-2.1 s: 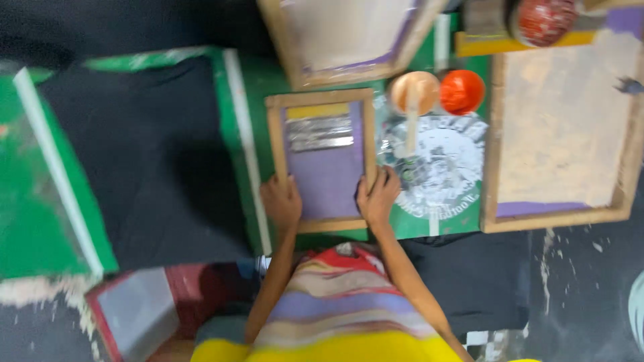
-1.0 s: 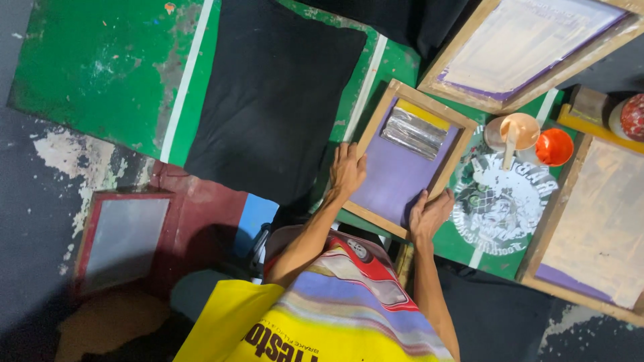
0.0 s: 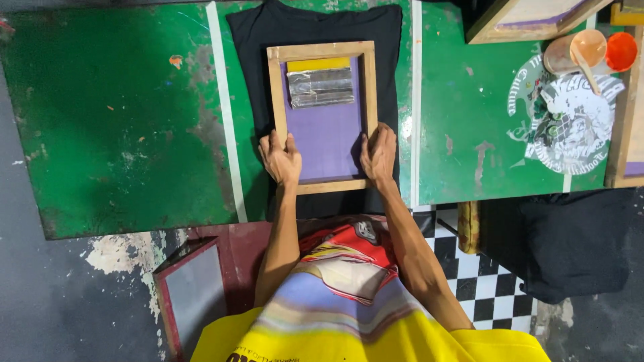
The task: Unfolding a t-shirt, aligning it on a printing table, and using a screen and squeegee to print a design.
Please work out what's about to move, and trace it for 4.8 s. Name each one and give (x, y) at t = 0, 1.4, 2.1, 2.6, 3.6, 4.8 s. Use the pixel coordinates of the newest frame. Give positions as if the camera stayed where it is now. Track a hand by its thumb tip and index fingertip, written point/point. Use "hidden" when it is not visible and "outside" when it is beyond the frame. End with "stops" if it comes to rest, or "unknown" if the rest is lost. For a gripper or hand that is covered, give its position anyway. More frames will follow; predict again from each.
small wooden printing screen with purple mesh: (324, 119) (322, 104) stops
squeegee with yellow blade and taped handle: (320, 83) (313, 72) (322, 165) (314, 75) (315, 90) (321, 163)
left hand: (289, 135)/(276, 130) (313, 86)/(323, 57) (322, 175)/(327, 150) (315, 85)/(322, 61) (316, 102)/(322, 75) (322, 178)/(327, 151)
right hand: (365, 135)/(377, 124) (365, 123)/(372, 104) stops

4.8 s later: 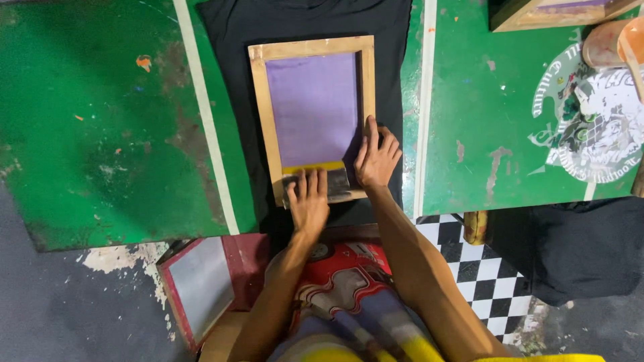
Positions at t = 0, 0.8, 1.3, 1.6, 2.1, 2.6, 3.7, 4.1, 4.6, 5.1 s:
small wooden printing screen with purple mesh: (315, 122) (315, 122) (315, 122) (315, 122) (315, 122) (315, 122) (314, 126) (316, 134) (319, 144) (319, 139)
squeegee with yellow blade and taped handle: (316, 182) (304, 88) (314, 165) (307, 79) (316, 171) (302, 87) stops
left hand: (319, 196)/(322, 169) (305, 98)/(311, 72) (317, 177)/(323, 145) (308, 92)/(315, 65) (320, 186)/(323, 154) (306, 127)/(312, 72) (303, 195)/(302, 182) (304, 205)/(303, 190) stops
right hand: (365, 139)/(371, 117) (365, 137)/(371, 116) (365, 138)/(372, 116) (367, 139)/(373, 117) (365, 141)/(371, 118) (366, 141)/(371, 118) (347, 208)/(353, 174) (359, 201)/(360, 187) (365, 210)/(371, 192) (366, 206)/(368, 188)

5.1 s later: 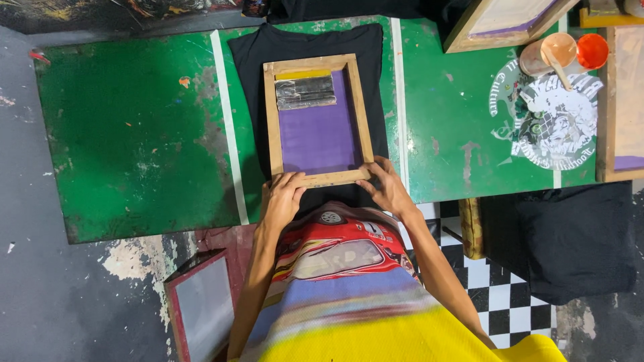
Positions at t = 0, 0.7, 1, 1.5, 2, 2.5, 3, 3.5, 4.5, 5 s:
squeegee with yellow blade and taped handle: (305, 89) (305, 89) (305, 89) (305, 92) (307, 91) (315, 168) (309, 94) (315, 167) (317, 176) (311, 106)
left hand: (306, 189)/(304, 175) (306, 189)/(307, 179) (300, 181)/(307, 160) (296, 127)/(309, 91) (309, 111)/(314, 81) (319, 188)/(324, 159) (313, 109)/(317, 83) (325, 188)/(322, 153) (320, 188)/(324, 161) (314, 118)/(318, 91)
right hand: (358, 182)/(359, 166) (355, 189)/(356, 176) (368, 153)/(370, 156) (362, 133)/(362, 128) stops

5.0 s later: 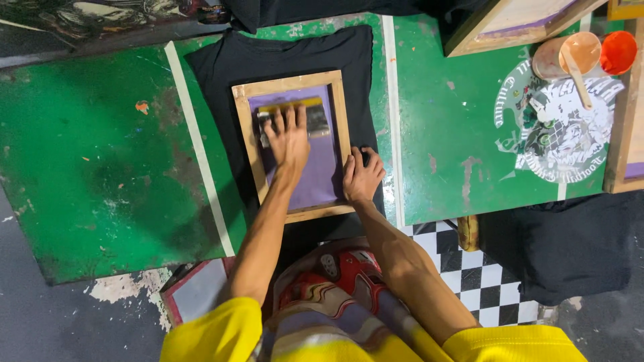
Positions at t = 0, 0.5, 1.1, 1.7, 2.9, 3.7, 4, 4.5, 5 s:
small wooden printing screen with purple mesh: (296, 148) (296, 148) (296, 148) (296, 148) (296, 148) (298, 167) (296, 171) (296, 168) (299, 149)
squeegee with yellow blade and taped handle: (294, 121) (310, 209) (293, 113) (302, 192) (294, 107) stops
left hand: (299, 134)/(301, 105) (311, 215)/(318, 195) (300, 127)/(301, 99) (310, 208)/(309, 176) (304, 223)/(289, 202) (292, 232)/(287, 217) (289, 234)/(285, 225) (290, 234)/(284, 224) (294, 218)/(294, 207)
right hand: (350, 157)/(352, 148) (350, 159)/(352, 149) (351, 161)/(354, 151) (348, 163)/(350, 153) (331, 199)/(349, 171) (342, 229)/(343, 212) (343, 235)/(343, 217) (342, 231)/(342, 215) (338, 222)/(342, 205)

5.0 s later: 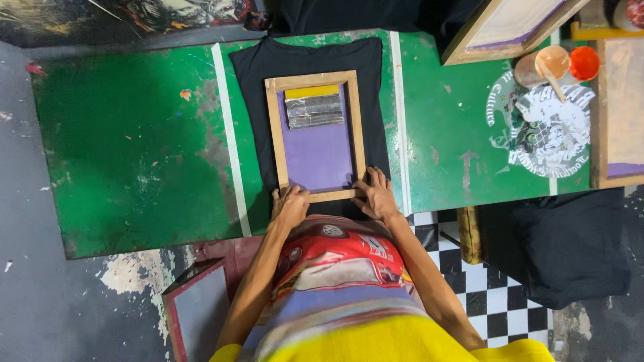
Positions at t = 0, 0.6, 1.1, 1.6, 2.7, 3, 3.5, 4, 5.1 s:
squeegee with yellow blade and taped handle: (314, 107) (310, 115) (314, 110) (313, 105) (317, 112) (325, 181) (317, 108) (324, 183) (323, 186)
left hand: (308, 204)/(308, 195) (307, 138)/(316, 100) (314, 122)/(319, 91) (314, 114)/(317, 83) (313, 122)/(319, 97) (324, 192)/(327, 166) (318, 122)/(319, 93) (323, 194)/(327, 166) (322, 197)/(327, 168)
right hand: (351, 201)/(354, 186) (359, 146)/(361, 132) (357, 146)/(357, 133) (361, 143)/(357, 132) (361, 144)/(357, 137) stops

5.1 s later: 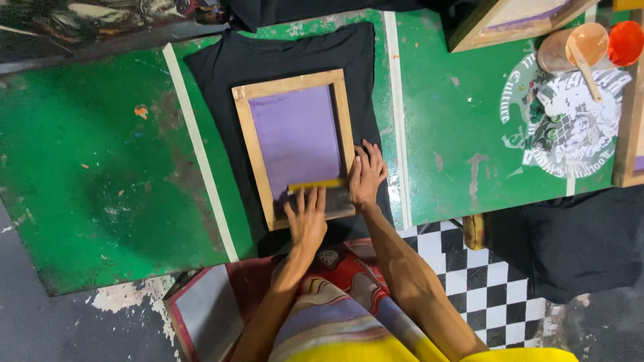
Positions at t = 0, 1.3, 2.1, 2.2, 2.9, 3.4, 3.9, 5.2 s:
small wooden printing screen with purple mesh: (297, 149) (297, 149) (297, 149) (297, 149) (304, 156) (311, 178) (313, 176) (314, 155)
squeegee with yellow blade and taped handle: (320, 200) (310, 195) (295, 126) stops
left hand: (319, 214)/(323, 185) (312, 211)/(315, 178) (292, 188)/(290, 164) (292, 208)/(290, 191) (285, 229)/(278, 219) (281, 246)/(283, 233) (284, 245)/(284, 233) (283, 173)/(265, 163)
right hand: (358, 158)/(354, 147) (357, 159)/(354, 148) (356, 155)/(359, 139) (349, 163)/(363, 142) (356, 216)/(354, 206) (365, 231)/(365, 213) (366, 230)/(367, 214) (352, 165)/(366, 147)

